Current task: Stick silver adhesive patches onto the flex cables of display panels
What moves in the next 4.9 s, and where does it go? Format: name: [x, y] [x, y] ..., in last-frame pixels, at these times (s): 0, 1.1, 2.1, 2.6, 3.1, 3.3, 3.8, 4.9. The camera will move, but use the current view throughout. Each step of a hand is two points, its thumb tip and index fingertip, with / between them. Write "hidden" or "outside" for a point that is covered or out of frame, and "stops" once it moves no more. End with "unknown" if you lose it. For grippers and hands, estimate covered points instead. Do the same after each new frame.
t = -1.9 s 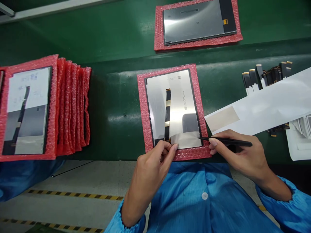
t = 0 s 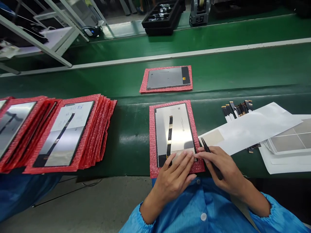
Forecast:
black tweezers: [211, 159] [196, 156] hidden hidden [232, 143] [219, 108] [184, 83] [208, 161]
display panel on red bubble wrap: [168, 78] [168, 78] [143, 79] [134, 79] [135, 82] [139, 83] [147, 91] [174, 144]
left hand: [194, 175]/[200, 164] [183, 178]/[185, 161] unknown
right hand: [206, 162]/[196, 153] [199, 165]/[186, 158] unknown

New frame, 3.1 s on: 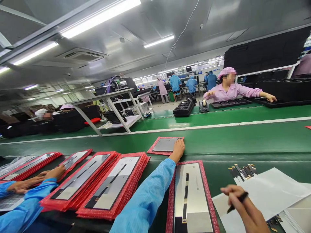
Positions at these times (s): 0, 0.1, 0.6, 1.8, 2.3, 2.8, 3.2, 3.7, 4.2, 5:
black tweezers: [237, 202] [221, 168] [196, 148] [224, 230] [262, 199] [240, 172] [241, 168] [240, 168] [239, 168] [227, 198]
display panel on red bubble wrap: [166, 146] [169, 146] [174, 152] [190, 201] [191, 197] stops
left hand: [182, 144]/[184, 145] [184, 146]/[186, 148] [183, 159]/[187, 159] [174, 188]/[172, 178] [172, 195]/[169, 181] [186, 217]/[186, 198] [184, 217]/[184, 201] [182, 215]/[183, 199] [181, 215]/[183, 199] [198, 229]/outside
right hand: [229, 188]/[220, 177] [214, 165]/[205, 165] [190, 139]/[193, 150] [210, 228]/[207, 220] [261, 202]/[249, 186] [237, 179]/[241, 179] [238, 177]/[240, 177] [235, 175]/[239, 178] [234, 176]/[239, 178] [214, 199]/[215, 206]

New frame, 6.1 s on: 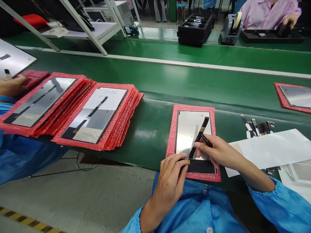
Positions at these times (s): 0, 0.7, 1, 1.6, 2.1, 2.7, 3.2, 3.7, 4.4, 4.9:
black tweezers: [207, 141] [200, 142] [201, 142] [202, 142] [202, 142] [201, 142] stops
black flex cable: [199, 138] [193, 140] [194, 140] [195, 140] [195, 140] [194, 140] stops
left hand: [186, 168]/[189, 164] [182, 172]/[184, 165] [181, 171]/[184, 164] [181, 171]/[183, 164] [182, 171]/[183, 164] [182, 171]/[184, 165] [182, 171]/[184, 164] [186, 172]/[189, 161] [185, 171]/[188, 160] [187, 176]/[188, 165]
right hand: [195, 145]/[198, 151] [190, 147]/[192, 153] [190, 148]/[193, 154] [191, 147]/[192, 153] [190, 148]/[192, 153] [190, 148]/[192, 154] [190, 148]/[193, 155] [190, 148]/[194, 153] [190, 149]/[195, 154] [190, 150]/[192, 153]

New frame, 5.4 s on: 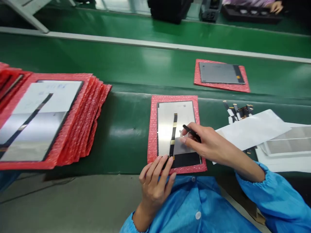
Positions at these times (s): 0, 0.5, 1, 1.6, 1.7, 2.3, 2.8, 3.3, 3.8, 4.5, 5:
black tweezers: [192, 133] [252, 145] [254, 141] [247, 139] [247, 139] [243, 133] [241, 132] [241, 133] [252, 149] [291, 203] [257, 179]
silver adhesive patch: [219, 134] [219, 134] [219, 134] [219, 134] [219, 134] [219, 134] [218, 140] [218, 140] [216, 148] [211, 167] [205, 164]
left hand: [174, 173]/[173, 160] [174, 174]/[179, 162] [225, 178]/[227, 164] [221, 177]/[226, 167] [224, 178]/[228, 167] [237, 127]/[223, 125] [234, 128]/[222, 125] [228, 129]/[224, 127] [225, 129]/[224, 126] [199, 171]/[193, 158] [185, 168]/[182, 164]
right hand: [182, 140]/[185, 141] [249, 141]/[232, 144] [244, 139]/[239, 135] [237, 136]/[234, 136] [238, 137]/[235, 136] [237, 134]/[231, 132] [235, 133]/[230, 132] [233, 136]/[231, 139] unknown

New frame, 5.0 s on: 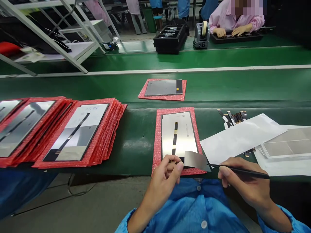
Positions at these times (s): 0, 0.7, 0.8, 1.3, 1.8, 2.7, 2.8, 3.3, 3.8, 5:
black tweezers: [239, 171] [224, 161] [222, 162] [218, 165] stops
silver adhesive patch: [197, 161] [190, 160] [189, 161] stops
left hand: [181, 166]/[181, 165] [182, 169]/[180, 175] [182, 171]/[180, 175] [181, 172]/[178, 174] [180, 171]/[179, 174] [181, 171]/[179, 172] [181, 170]/[179, 172] [181, 171]/[179, 172] [181, 171]/[178, 173] [182, 172]/[176, 173]
right hand: [220, 169]/[219, 172] [211, 160]/[210, 162] [209, 161]/[208, 163] [206, 165]/[205, 164] [206, 166]/[205, 161] stops

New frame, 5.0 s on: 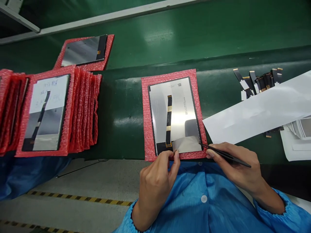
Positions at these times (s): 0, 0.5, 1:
black tweezers: [226, 155] [227, 153] [237, 151]
left hand: [179, 157]/[173, 158] [173, 155]/[166, 161] [174, 157]/[172, 160]
right hand: [210, 154]/[208, 147] [211, 153]/[210, 148] [222, 149]/[223, 133]

